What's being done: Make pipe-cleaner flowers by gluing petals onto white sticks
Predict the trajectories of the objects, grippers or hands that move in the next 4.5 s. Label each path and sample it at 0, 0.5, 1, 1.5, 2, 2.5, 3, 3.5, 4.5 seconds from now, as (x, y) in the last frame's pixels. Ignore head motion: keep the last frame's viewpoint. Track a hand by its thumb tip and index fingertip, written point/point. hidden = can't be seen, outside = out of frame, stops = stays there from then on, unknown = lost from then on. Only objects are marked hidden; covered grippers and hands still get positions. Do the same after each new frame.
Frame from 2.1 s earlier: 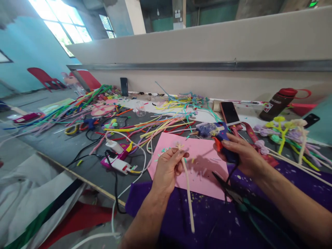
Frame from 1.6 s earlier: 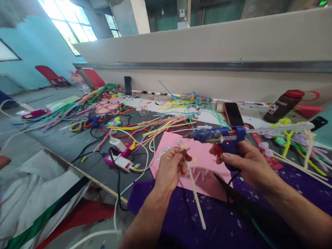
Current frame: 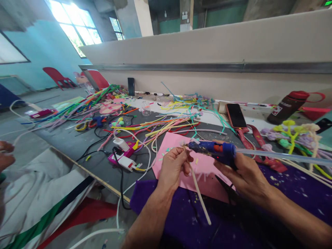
white pipe-cleaner stem with lilac flower: (196, 183) (195, 183) (195, 181) (198, 179) (199, 180) (198, 182) (200, 189) (202, 196) (182, 198)
blue hot glue gun: (217, 149) (218, 150) (223, 143) (219, 141) (218, 145) stops
left hand: (190, 150)/(190, 156) (190, 150)/(189, 156) (188, 149)/(188, 155) (191, 150)/(190, 156) (192, 152)/(191, 157) (194, 153)/(192, 157) (198, 156)/(196, 162) (205, 161)/(202, 169) (212, 172)/(207, 182)
right hand: (217, 164)/(212, 148) (218, 165)/(213, 148) (222, 158)/(218, 154) (221, 146)/(224, 148) (224, 147)/(227, 150) (218, 164)/(219, 166) (215, 167)/(212, 168) (211, 165)/(209, 167) (218, 164)/(217, 166)

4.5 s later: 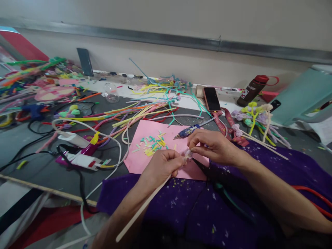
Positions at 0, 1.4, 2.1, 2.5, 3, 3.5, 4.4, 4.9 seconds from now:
white pipe-cleaner stem with lilac flower: (155, 192) (154, 193) (154, 184) (157, 185) (155, 187) (152, 183) (146, 183) (149, 184)
left hand: (187, 158)/(182, 170) (186, 157)/(184, 164) (180, 153)/(183, 162) (177, 148)/(179, 151) (175, 147)/(178, 151) (169, 145)/(170, 146) (161, 142)/(164, 145) (165, 144)/(168, 147)
right hand: (193, 149)/(191, 152) (196, 145)/(188, 145) (198, 137)/(187, 134) (202, 142)/(192, 142) (199, 144)/(189, 147) (199, 142)/(189, 143) (186, 153)/(184, 152) (174, 159)/(176, 160)

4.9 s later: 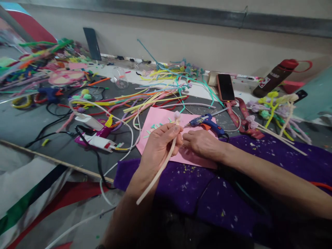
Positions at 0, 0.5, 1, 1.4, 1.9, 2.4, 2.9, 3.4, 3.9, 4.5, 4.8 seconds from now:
white pipe-cleaner stem with lilac flower: (164, 166) (169, 165) (172, 170) (175, 169) (171, 170) (175, 170) (178, 177) (179, 178) (177, 177) (174, 168) (174, 169)
left hand: (180, 129)/(182, 132) (188, 131)/(188, 137) (195, 134)/(191, 139) (196, 136)/(193, 140) (192, 132)/(189, 144) (195, 135)/(193, 144) (196, 136)/(193, 142) (198, 139)/(194, 144) (197, 139)/(193, 144) (194, 137)/(190, 142) (194, 138)/(190, 142)
right hand: (185, 146)/(186, 147) (199, 137)/(193, 132) (201, 139)/(198, 141) (202, 139)/(200, 142) (202, 128)/(203, 133) (198, 138)/(197, 137) (204, 137)/(203, 138) (201, 140)/(200, 143) (200, 137)/(201, 139) (215, 117)/(214, 119) (212, 127)/(213, 125)

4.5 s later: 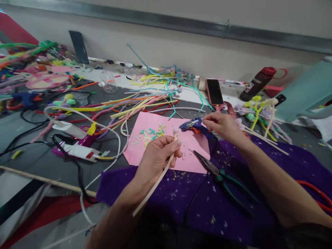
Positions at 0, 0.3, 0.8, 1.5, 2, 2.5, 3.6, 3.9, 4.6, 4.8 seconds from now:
white pipe-cleaner stem with lilac flower: (161, 177) (161, 178) (160, 182) (154, 175) (154, 176) (152, 176) (151, 177) (155, 178) stops
blue hot glue gun: (194, 125) (193, 125) (200, 111) (200, 125) (197, 129) (195, 130) (199, 116) (190, 124) (187, 126) (187, 126)
left hand: (181, 143)/(178, 149) (182, 145)/(178, 149) (176, 140)/(172, 146) (162, 135)/(161, 142) (162, 136)/(161, 143) (162, 136)/(162, 143) (167, 137)/(164, 143) (174, 141)/(171, 145) (180, 146)/(176, 154) (180, 146)/(176, 155)
right hand: (204, 122)/(203, 124) (202, 132)/(203, 129) (206, 124)/(205, 119) (198, 140)/(194, 144) (195, 144)/(198, 148) (193, 146)/(190, 142) (200, 122)/(201, 125) (194, 129)/(195, 132) (187, 149)/(185, 148) (189, 148)/(186, 149)

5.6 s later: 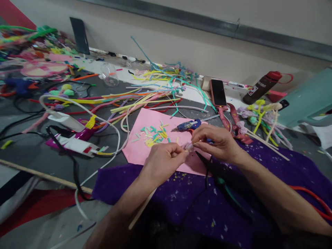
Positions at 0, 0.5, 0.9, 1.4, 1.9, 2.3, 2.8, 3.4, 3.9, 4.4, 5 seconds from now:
white pipe-cleaner stem with lilac flower: (159, 185) (159, 185) (159, 184) (159, 184) (163, 174) (168, 173) (171, 175) (174, 176) (167, 177) (166, 175) (194, 179)
left hand: (188, 153)/(184, 161) (188, 153)/(185, 162) (188, 154)/(185, 162) (188, 152)/(184, 160) (184, 145)/(180, 149) (184, 146)/(176, 149) (188, 148)/(181, 152) (189, 150)/(180, 153) (189, 152)/(184, 155) (187, 148)/(182, 153) (192, 145)/(186, 147)
right hand: (196, 146)/(195, 147) (195, 146)/(194, 148) (196, 146)/(194, 148) (198, 144)/(190, 144) (196, 140)/(192, 146) (187, 153)/(181, 155) (188, 153)/(186, 156) (181, 166)/(179, 165) (208, 141)/(201, 139) (202, 140)/(195, 133) (186, 159)/(187, 163)

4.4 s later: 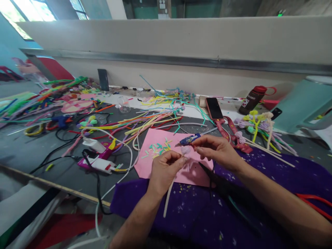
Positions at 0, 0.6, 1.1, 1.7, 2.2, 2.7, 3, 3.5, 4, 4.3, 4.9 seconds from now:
white pipe-cleaner stem with lilac flower: (172, 183) (194, 184) (193, 181) (193, 185) (193, 185) (192, 184) (193, 185) (192, 185) (192, 187) stops
left hand: (187, 159)/(183, 163) (190, 155)/(186, 158) (190, 159)/(187, 165) (193, 162)/(190, 168) stops
right hand: (197, 151)/(192, 146) (186, 168)/(188, 171) (195, 153)/(194, 154) (196, 157)/(189, 147) (195, 157)/(189, 148) (195, 155)/(191, 144) (192, 157)/(193, 159) (192, 156)/(192, 159) (196, 150)/(194, 149) (195, 151)/(190, 149) (198, 155)/(196, 156)

